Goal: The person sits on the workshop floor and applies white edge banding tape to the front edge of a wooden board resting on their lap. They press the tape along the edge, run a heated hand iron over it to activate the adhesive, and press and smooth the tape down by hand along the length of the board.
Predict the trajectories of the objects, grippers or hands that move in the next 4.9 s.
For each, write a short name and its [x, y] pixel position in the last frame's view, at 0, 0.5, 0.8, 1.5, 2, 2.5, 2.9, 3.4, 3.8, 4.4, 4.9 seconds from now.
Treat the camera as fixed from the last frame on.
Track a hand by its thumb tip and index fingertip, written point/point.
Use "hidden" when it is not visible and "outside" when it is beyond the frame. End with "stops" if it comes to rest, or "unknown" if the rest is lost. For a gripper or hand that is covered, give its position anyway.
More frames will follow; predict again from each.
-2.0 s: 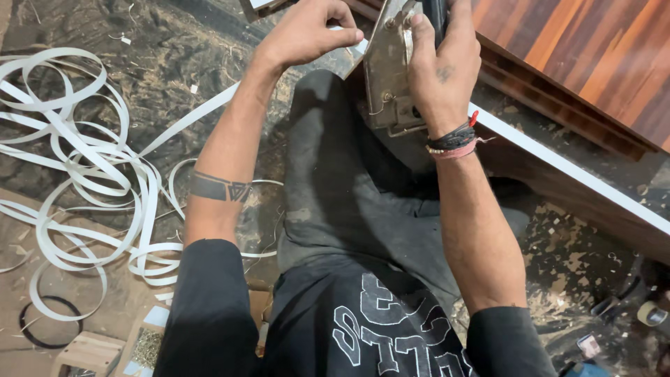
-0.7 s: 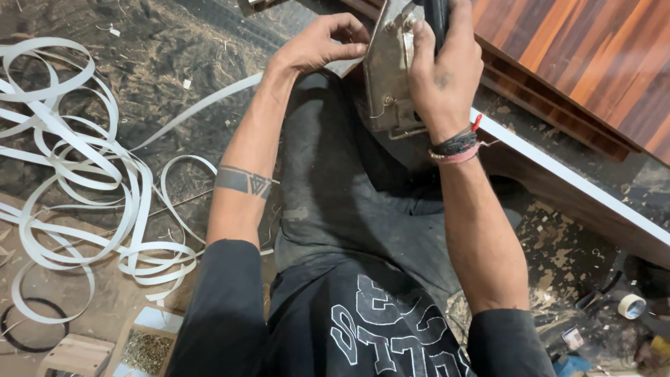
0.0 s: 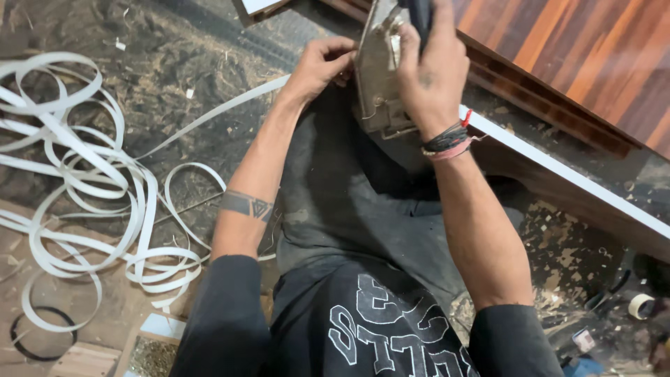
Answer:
hand iron with black handle: [385, 65] [532, 134] [568, 158] [379, 59] [595, 169] [589, 163] [386, 49] [489, 103] [617, 210] [523, 237] [515, 241]
long brown laminated board with white edge: [534, 173] [469, 139] [496, 154] [497, 155] [496, 160] [495, 156] [494, 154] [509, 161] [509, 166] [521, 178] [523, 174]
white edge banding tape: [246, 96] [271, 86] [274, 86] [258, 89] [253, 93] [256, 90] [259, 87] [270, 83] [253, 90] [242, 93] [253, 86]
left hand: [361, 50]/[367, 50] [357, 52]/[362, 55] [353, 49]/[359, 55] [329, 33]/[353, 44] [338, 47]/[345, 54] [340, 44]/[346, 53] [313, 31]/[350, 45] [340, 50]/[349, 56] [329, 44]/[335, 52] [319, 48]/[326, 57] [325, 48]/[333, 60]
right hand: [408, 27]/outside [549, 126]/[566, 108] [591, 149]/[601, 141] [381, 21]/[399, 6] [589, 159]/[609, 149] [589, 151]/[604, 146] [381, 23]/outside [474, 88]/[497, 59] [613, 212]/[622, 209] [510, 224]/[518, 219] [570, 155]/[568, 146]

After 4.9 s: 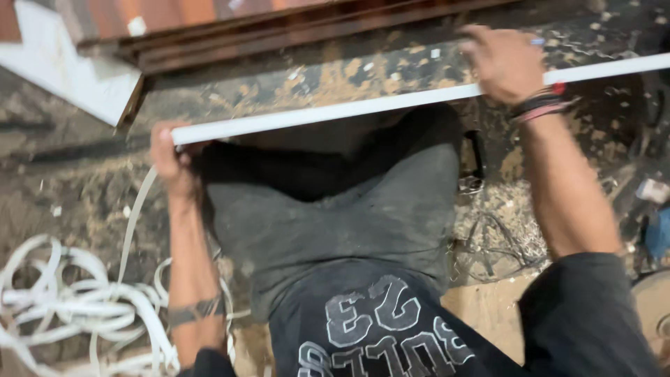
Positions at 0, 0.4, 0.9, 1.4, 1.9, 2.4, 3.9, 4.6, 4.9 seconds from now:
long brown laminated board with white edge: [419, 104] [390, 104] [369, 106] [390, 100] [388, 103] [392, 102] [451, 86] [436, 88] [447, 82]
white edge banding tape: [144, 188] [150, 179] [137, 182] [136, 167] [129, 212] [138, 168] [233, 115] [225, 116] [219, 116]
left hand: [160, 128]/[183, 126] [168, 125]/[182, 109] [202, 73]/[184, 62] [399, 65]/[368, 19] [187, 48]/[222, 41] [413, 91]/[393, 33] [379, 97]/[365, 37] [327, 100]/[325, 57] [323, 97]/[322, 47]
right hand: [458, 49]/[455, 39] [137, 113]/[139, 65] [433, 57]/[430, 43] [450, 63]/[448, 52] [446, 63]/[443, 48] [459, 56]/[460, 51] [526, 32]/[512, 42] [502, 49]/[498, 41] [518, 79]/[527, 56]

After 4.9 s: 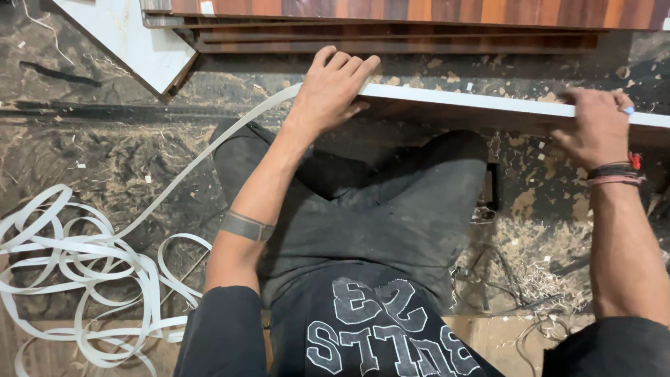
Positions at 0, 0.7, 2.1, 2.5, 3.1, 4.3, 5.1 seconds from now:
long brown laminated board with white edge: [482, 113] [405, 84] [360, 2] [364, 36] [380, 131] [371, 128] [381, 127]
white edge banding tape: [267, 104] [123, 114] [159, 134] outside [353, 181] [358, 150] [407, 213]
left hand: [363, 105]/[376, 59] [386, 121]/[369, 106] unknown
right hand: [546, 123]/[558, 104] [425, 84]/[450, 68] outside [512, 54]/[496, 2] [370, 140]/[365, 117] [521, 168]/[536, 152] [567, 191]/[570, 179]

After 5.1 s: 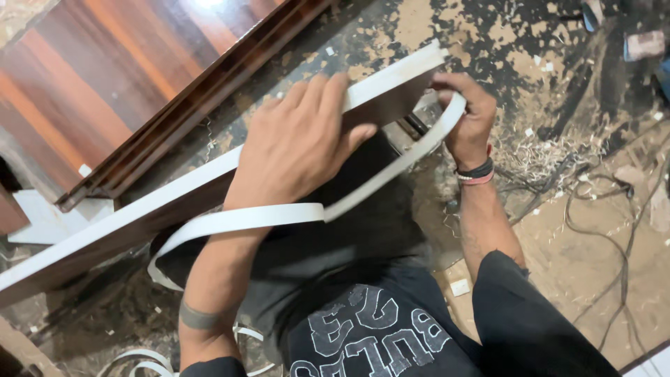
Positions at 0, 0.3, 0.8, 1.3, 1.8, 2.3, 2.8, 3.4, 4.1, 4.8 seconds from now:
hand iron with black handle: [414, 128] [414, 128] [414, 128] [414, 128] [405, 124] [429, 124] [428, 111] [432, 98] [427, 109] [427, 101]
long brown laminated board with white edge: [215, 186] [207, 186] [199, 200] [265, 167] [271, 161] [277, 165] [272, 162] [268, 167] [267, 163] [264, 162]
white edge banding tape: [330, 213] [369, 161] [243, 25] [335, 57] [347, 75] [357, 84] [357, 95] [347, 94] [341, 90] [344, 84]
left hand: [375, 130]/[338, 84] [403, 88]/[399, 26] [409, 83]/[390, 49] [426, 64]/[408, 47] [439, 68]/[423, 55] [451, 78]/[427, 64] [454, 83]/[429, 70] [451, 83]/[422, 74] [440, 78]/[416, 68] [442, 74]/[417, 65]
right hand: [442, 92]/[439, 79] [492, 53]/[473, 28] [346, 11]/outside [429, 37]/[432, 46] [401, 115]/[405, 109] [453, 86]/[438, 98] [452, 66]/[435, 85] [464, 48]/[447, 70] [451, 63]/[441, 86] [453, 51]/[442, 75]

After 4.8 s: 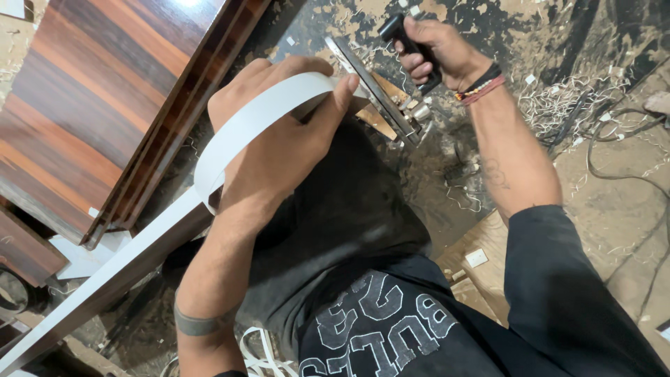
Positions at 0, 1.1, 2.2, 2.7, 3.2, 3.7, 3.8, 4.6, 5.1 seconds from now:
hand iron with black handle: [385, 86] [408, 75] [445, 40] [410, 53] [395, 87] [398, 71] [396, 61] [397, 89] [449, 85]
long brown laminated board with white edge: [178, 225] [207, 213] [186, 234] [186, 234] [186, 233] [185, 236] [186, 235] [202, 231] [192, 229]
white edge banding tape: [249, 120] [252, 103] [233, 105] [258, 112] [243, 117] [246, 123] [246, 123] [254, 122] [245, 114]
left hand: [354, 83]/[326, 78] [352, 71]/[326, 59] [336, 59]/[316, 51] [360, 75]/[335, 53] [333, 76]/[314, 59] [338, 81]/[319, 64] [339, 81]/[321, 63] [347, 81]/[327, 63] [354, 88]/[329, 64]
right hand: [409, 18]/[404, 47] [400, 25]/[400, 52] outside/[397, 5] outside/[393, 12] [394, 34]/[396, 57] outside/[395, 32] outside/[396, 23] [389, 62]/[400, 71] [362, 97]/[341, 87]

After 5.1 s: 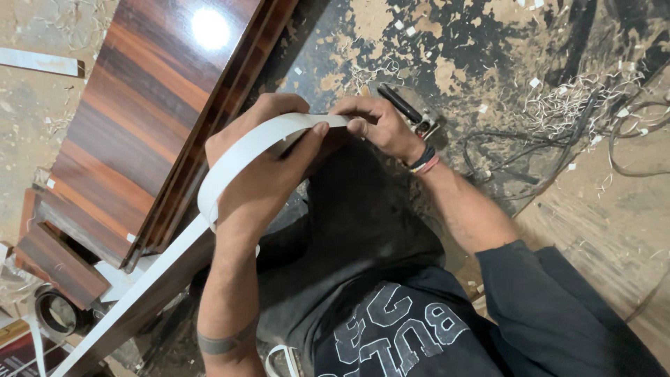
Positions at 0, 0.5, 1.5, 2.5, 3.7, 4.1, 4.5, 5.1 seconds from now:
long brown laminated board with white edge: [188, 257] [191, 253] [213, 240] [207, 250] [207, 248] [205, 247] [205, 248] [197, 252]
white edge banding tape: [241, 152] [238, 154] [291, 127] [233, 149] [228, 159] [227, 161] [237, 162] [227, 168]
left hand: [326, 124]/[301, 106] [321, 118]/[301, 105] [363, 119]/[332, 69] [313, 120]/[292, 103] [312, 123]/[294, 113] [313, 122]/[296, 114] [319, 126]/[300, 113] [304, 122]/[292, 120]
right hand: [349, 126]/[333, 117] [346, 123]/[332, 120] [372, 98]/[364, 79] [314, 135]/[300, 114] [353, 125]/[341, 119] [349, 79]/[312, 91] [299, 91]/[256, 51] [323, 82]/[291, 61]

